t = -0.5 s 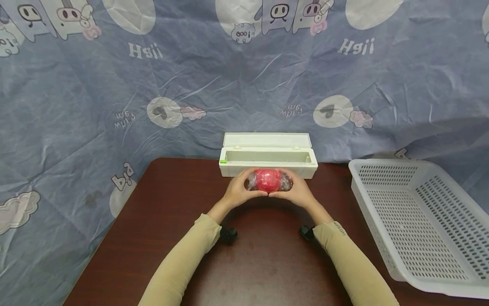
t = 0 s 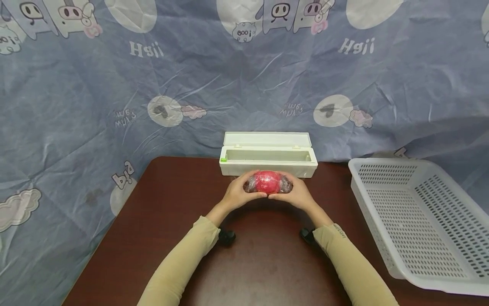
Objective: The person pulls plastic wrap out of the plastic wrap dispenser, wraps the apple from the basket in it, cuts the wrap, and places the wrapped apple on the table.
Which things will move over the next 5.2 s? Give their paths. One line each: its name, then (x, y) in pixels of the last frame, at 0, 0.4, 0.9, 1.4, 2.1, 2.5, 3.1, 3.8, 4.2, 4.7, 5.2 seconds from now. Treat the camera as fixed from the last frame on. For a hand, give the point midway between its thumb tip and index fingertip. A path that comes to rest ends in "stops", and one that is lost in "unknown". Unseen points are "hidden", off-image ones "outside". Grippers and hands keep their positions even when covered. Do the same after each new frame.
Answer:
left hand: (267, 183) (266, 184) (266, 184) (266, 183) (264, 181) (262, 181) (260, 181) (243, 170) (233, 165) (229, 162) (231, 160)
right hand: (277, 185) (276, 184) (276, 184) (276, 184) (276, 182) (275, 182) (275, 181) (272, 175) (265, 171) (254, 165) (246, 161)

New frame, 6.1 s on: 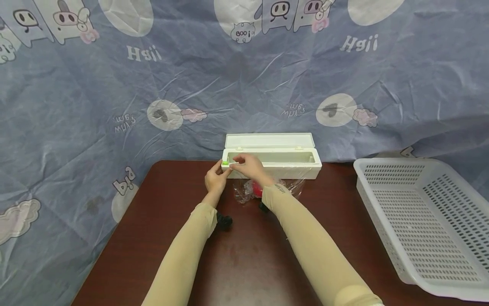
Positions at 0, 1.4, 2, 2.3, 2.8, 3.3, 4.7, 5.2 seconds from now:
green sliding cutter of the dispenser: (225, 163) (225, 162) (225, 163) (225, 163) (227, 163) (230, 162) (235, 163) (238, 163)

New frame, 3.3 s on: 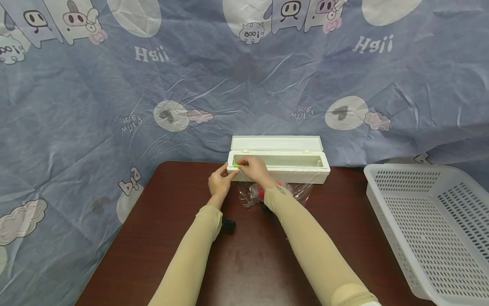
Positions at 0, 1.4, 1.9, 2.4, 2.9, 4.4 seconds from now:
green sliding cutter of the dispenser: (236, 165) (241, 165) (244, 166) stops
right hand: (243, 165) (248, 165) (250, 165) stops

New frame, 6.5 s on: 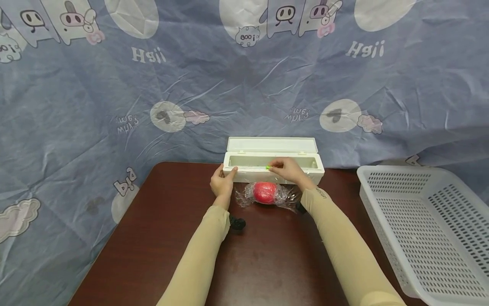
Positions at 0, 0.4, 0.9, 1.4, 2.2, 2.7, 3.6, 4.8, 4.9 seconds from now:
green sliding cutter of the dispenser: (268, 167) (270, 168) (272, 168) (273, 168) (282, 167) (287, 168) (296, 168) (302, 168) (303, 168)
right hand: (274, 168) (275, 168) (278, 168) (279, 168) (287, 168) (292, 168) (302, 168) (308, 168) (309, 168)

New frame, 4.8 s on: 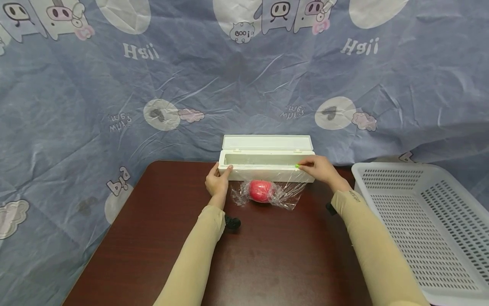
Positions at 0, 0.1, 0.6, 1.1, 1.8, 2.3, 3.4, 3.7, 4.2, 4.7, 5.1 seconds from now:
green sliding cutter of the dispenser: (298, 166) (298, 166) (300, 166) (301, 165) (303, 165) (306, 165) (314, 166) stops
left hand: (230, 164) (229, 163) (229, 163) (229, 164) (229, 164) (230, 163) (229, 164) (229, 163) (222, 161) (233, 167) (247, 177)
right hand: (303, 166) (304, 166) (305, 166) (306, 166) (309, 165) (312, 165) (321, 165) (322, 164) (322, 164) (314, 168) (302, 174)

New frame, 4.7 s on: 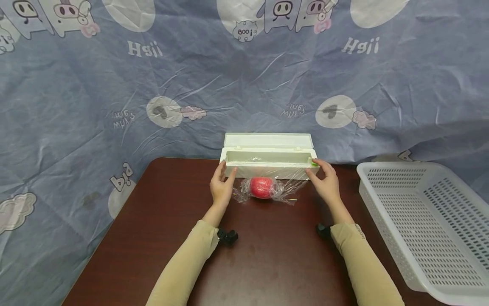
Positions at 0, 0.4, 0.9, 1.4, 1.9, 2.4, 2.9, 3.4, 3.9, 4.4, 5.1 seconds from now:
red apple in plastic wrap: (261, 188) (261, 188) (262, 188) (261, 189) (262, 192) (262, 196) stops
left hand: (235, 164) (248, 174) (261, 184) (262, 188) (261, 192) (261, 197) stops
right hand: (315, 166) (302, 171) (283, 183) (276, 189) (276, 192) (276, 196) stops

